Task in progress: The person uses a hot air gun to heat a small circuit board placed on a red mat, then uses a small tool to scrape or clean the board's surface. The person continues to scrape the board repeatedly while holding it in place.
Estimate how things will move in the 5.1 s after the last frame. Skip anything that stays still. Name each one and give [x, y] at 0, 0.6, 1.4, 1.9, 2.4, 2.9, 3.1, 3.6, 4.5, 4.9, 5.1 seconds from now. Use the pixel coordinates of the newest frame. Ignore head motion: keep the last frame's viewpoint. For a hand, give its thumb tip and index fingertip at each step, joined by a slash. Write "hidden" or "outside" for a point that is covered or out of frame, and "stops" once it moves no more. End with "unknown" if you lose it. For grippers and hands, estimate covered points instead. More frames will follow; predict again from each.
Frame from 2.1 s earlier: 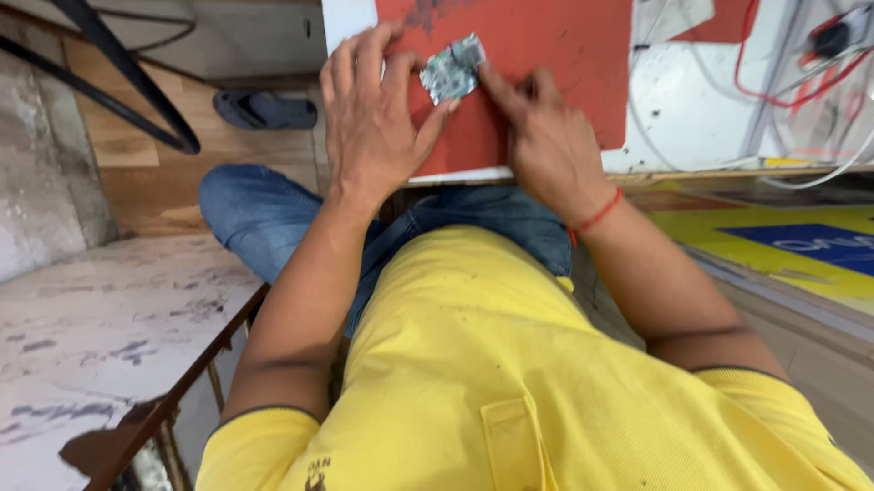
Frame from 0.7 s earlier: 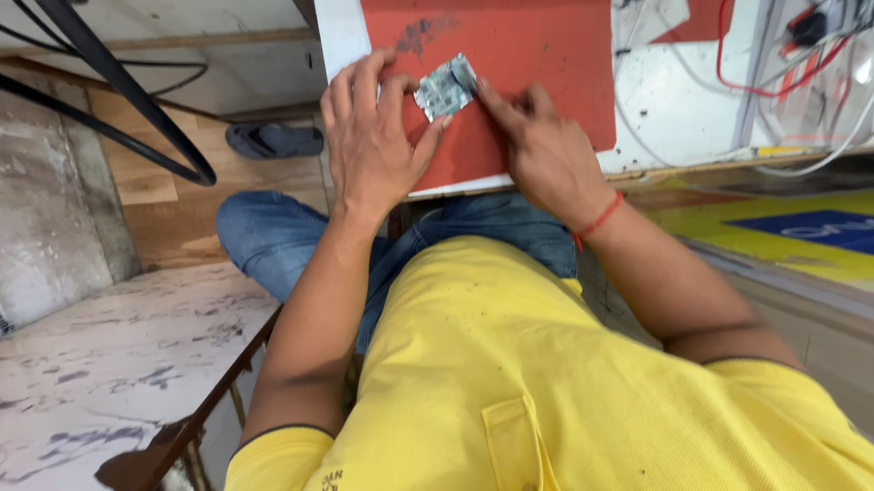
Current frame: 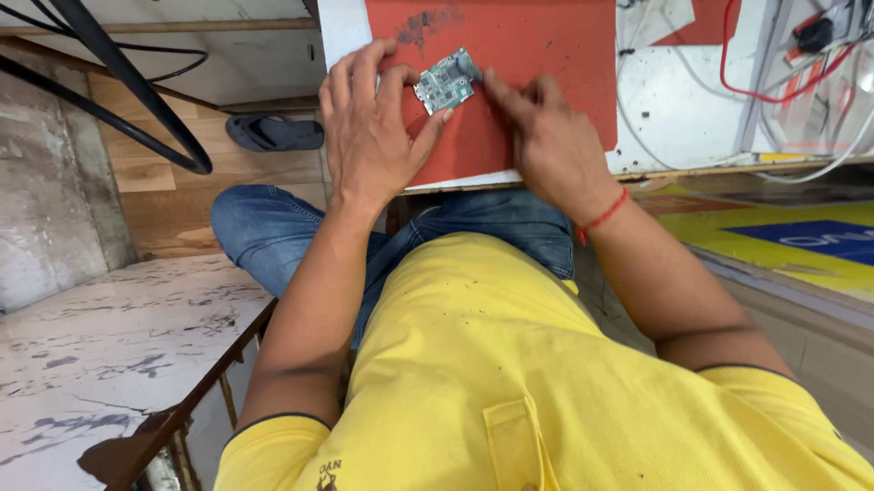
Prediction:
small green circuit board: [445, 83] [437, 88] [440, 91] [437, 84] [427, 80] [430, 87] [436, 70] [434, 63] [439, 84] stops
small blue-grey toothbrush: [471, 70] [443, 75] [441, 87] [470, 56] [434, 45] [442, 56] [455, 34] [411, 71] [451, 46] [429, 89] [442, 78]
left hand: [442, 117]/[407, 85] [434, 123]/[402, 84] [430, 120]/[403, 83] [431, 121]/[402, 85] [433, 114]/[394, 84] [430, 121]/[396, 80] [434, 107]/[396, 68] [422, 99]/[410, 94] [436, 117]/[399, 85] stops
right hand: [515, 123]/[481, 72] [498, 118]/[457, 75] [492, 127]/[452, 84] [506, 108]/[483, 65] [479, 97]/[449, 61] [489, 105]/[457, 67] [498, 97]/[463, 59] [484, 114]/[437, 76] [496, 107]/[460, 65] [493, 116]/[449, 79] [491, 114]/[456, 76]

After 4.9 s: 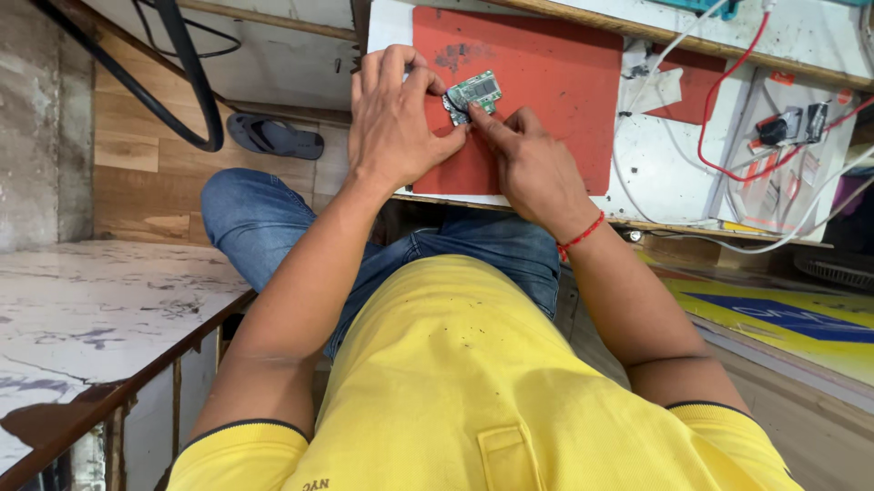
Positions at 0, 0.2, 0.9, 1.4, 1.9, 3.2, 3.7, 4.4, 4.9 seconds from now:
small blue-grey toothbrush: [462, 102] [475, 95] [456, 84] [498, 53] [496, 71] [509, 94] [485, 56] [496, 94] [476, 100]
right hand: [514, 139]/[482, 97] [513, 136]/[489, 95] [505, 142]/[475, 98] [528, 114]/[503, 78] [524, 126]/[501, 87] [537, 135]/[517, 88] [515, 119]/[496, 79] [519, 134]/[501, 90] [528, 148]/[502, 104]

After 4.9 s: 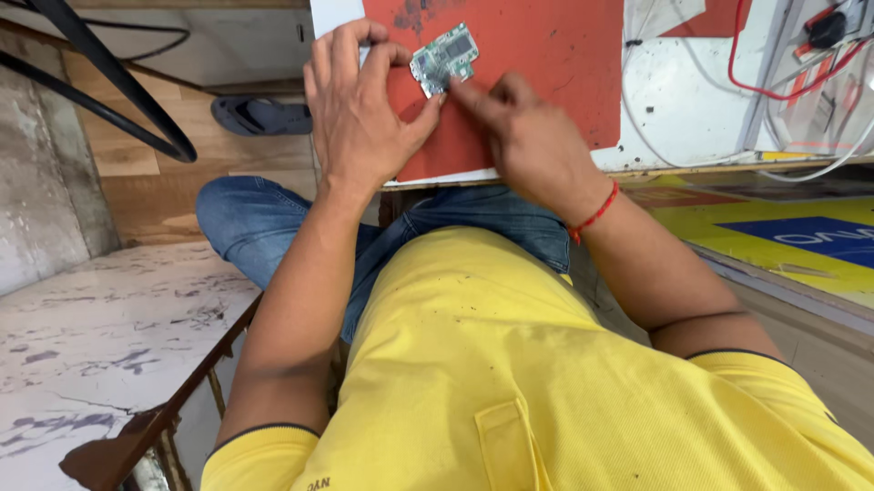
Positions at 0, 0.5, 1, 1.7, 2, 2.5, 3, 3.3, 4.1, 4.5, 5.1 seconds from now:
small blue-grey toothbrush: [442, 75] [428, 83] [430, 69] [445, 72] [442, 84] [433, 87] [438, 82] [452, 41] [449, 36] [438, 78] [473, 46]
left hand: [435, 97]/[403, 66] [434, 103]/[400, 56] [432, 100]/[401, 66] [437, 105]/[409, 63] [436, 107]/[411, 64] [434, 105]/[409, 62] [433, 106]/[407, 63] [433, 103]/[408, 62] [434, 104]/[406, 60] [432, 109]/[398, 43] [432, 103]/[402, 55]
right hand: [509, 121]/[472, 76] [492, 114]/[450, 72] [490, 110]/[451, 66] [500, 106]/[462, 61] [493, 114]/[455, 74] [487, 117]/[452, 80] [498, 114]/[459, 74] [500, 109]/[462, 65] [499, 95]/[465, 53] [489, 124]/[444, 78] [516, 111]/[477, 62]

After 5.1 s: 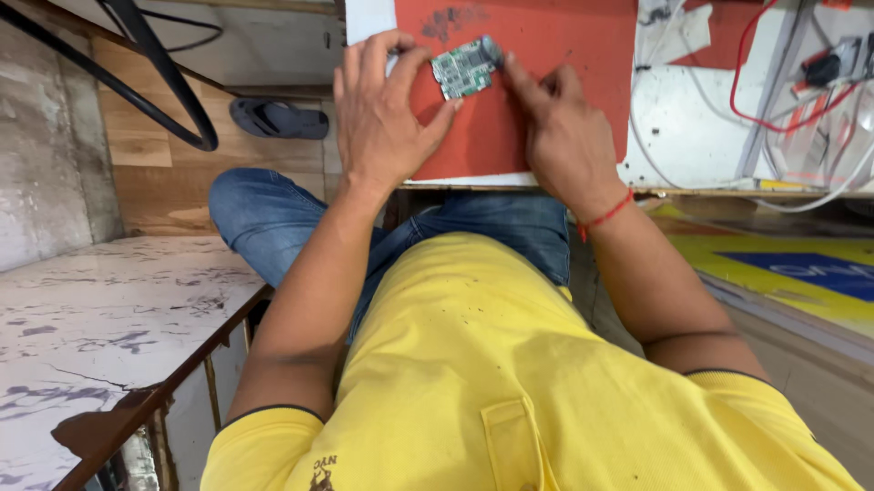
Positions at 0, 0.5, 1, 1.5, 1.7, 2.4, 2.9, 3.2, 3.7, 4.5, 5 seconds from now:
small blue-grey toothbrush: [494, 53] [482, 47] [492, 45] [479, 48] [479, 68] [450, 84] [469, 68] [486, 42] [484, 46] [457, 88] [460, 83]
left hand: [453, 107]/[426, 60] [454, 104]/[431, 66] [458, 103]/[434, 66] [451, 103]/[431, 67] [448, 104]/[426, 66] [452, 109]/[422, 71] [454, 112]/[424, 78] [455, 115]/[424, 76] [455, 112]/[424, 80] [455, 112]/[423, 73] [455, 113]/[433, 76]
right hand: [534, 116]/[498, 68] [531, 115]/[497, 64] [533, 108]/[506, 58] [523, 113]/[490, 62] [518, 115]/[487, 65] [507, 117]/[472, 76] [511, 105]/[480, 65] [526, 114]/[493, 69] [526, 108]/[498, 66] [521, 124]/[479, 80] [511, 117]/[474, 73]

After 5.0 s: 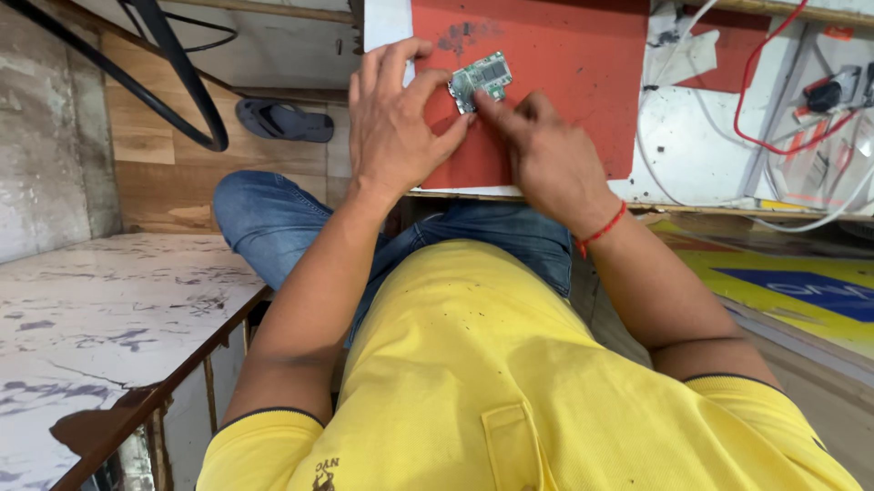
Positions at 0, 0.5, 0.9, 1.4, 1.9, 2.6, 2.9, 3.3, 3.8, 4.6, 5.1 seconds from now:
small blue-grey toothbrush: [468, 91] [470, 91] [481, 84] [478, 81] [471, 87] [480, 60] [466, 96] [481, 58] [471, 111] [484, 58] [495, 82]
right hand: [517, 127]/[482, 83] [516, 128]/[482, 85] [512, 123]/[492, 78] [524, 130]/[493, 85] [514, 126]/[488, 83] [516, 118]/[492, 75] [518, 133]/[483, 85] [517, 124]/[491, 78] [516, 143]/[485, 97] [522, 122]/[498, 75] [529, 122]/[506, 71]

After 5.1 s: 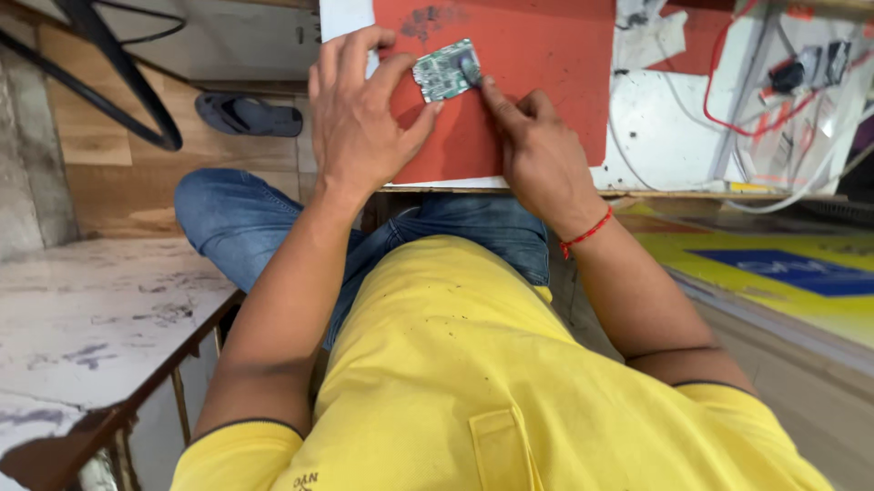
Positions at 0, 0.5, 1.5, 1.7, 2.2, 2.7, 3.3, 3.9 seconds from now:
small blue-grey toothbrush: [472, 74] [475, 58] [449, 79] [452, 70] [467, 67] [467, 59] [470, 53] [451, 74]
right hand: [509, 115]/[484, 62] [511, 119]/[491, 69] [500, 122]/[464, 77] [498, 114]/[470, 71] [511, 112]/[480, 62] [514, 117]/[482, 66] [509, 119]/[474, 71] [499, 114]/[468, 68]

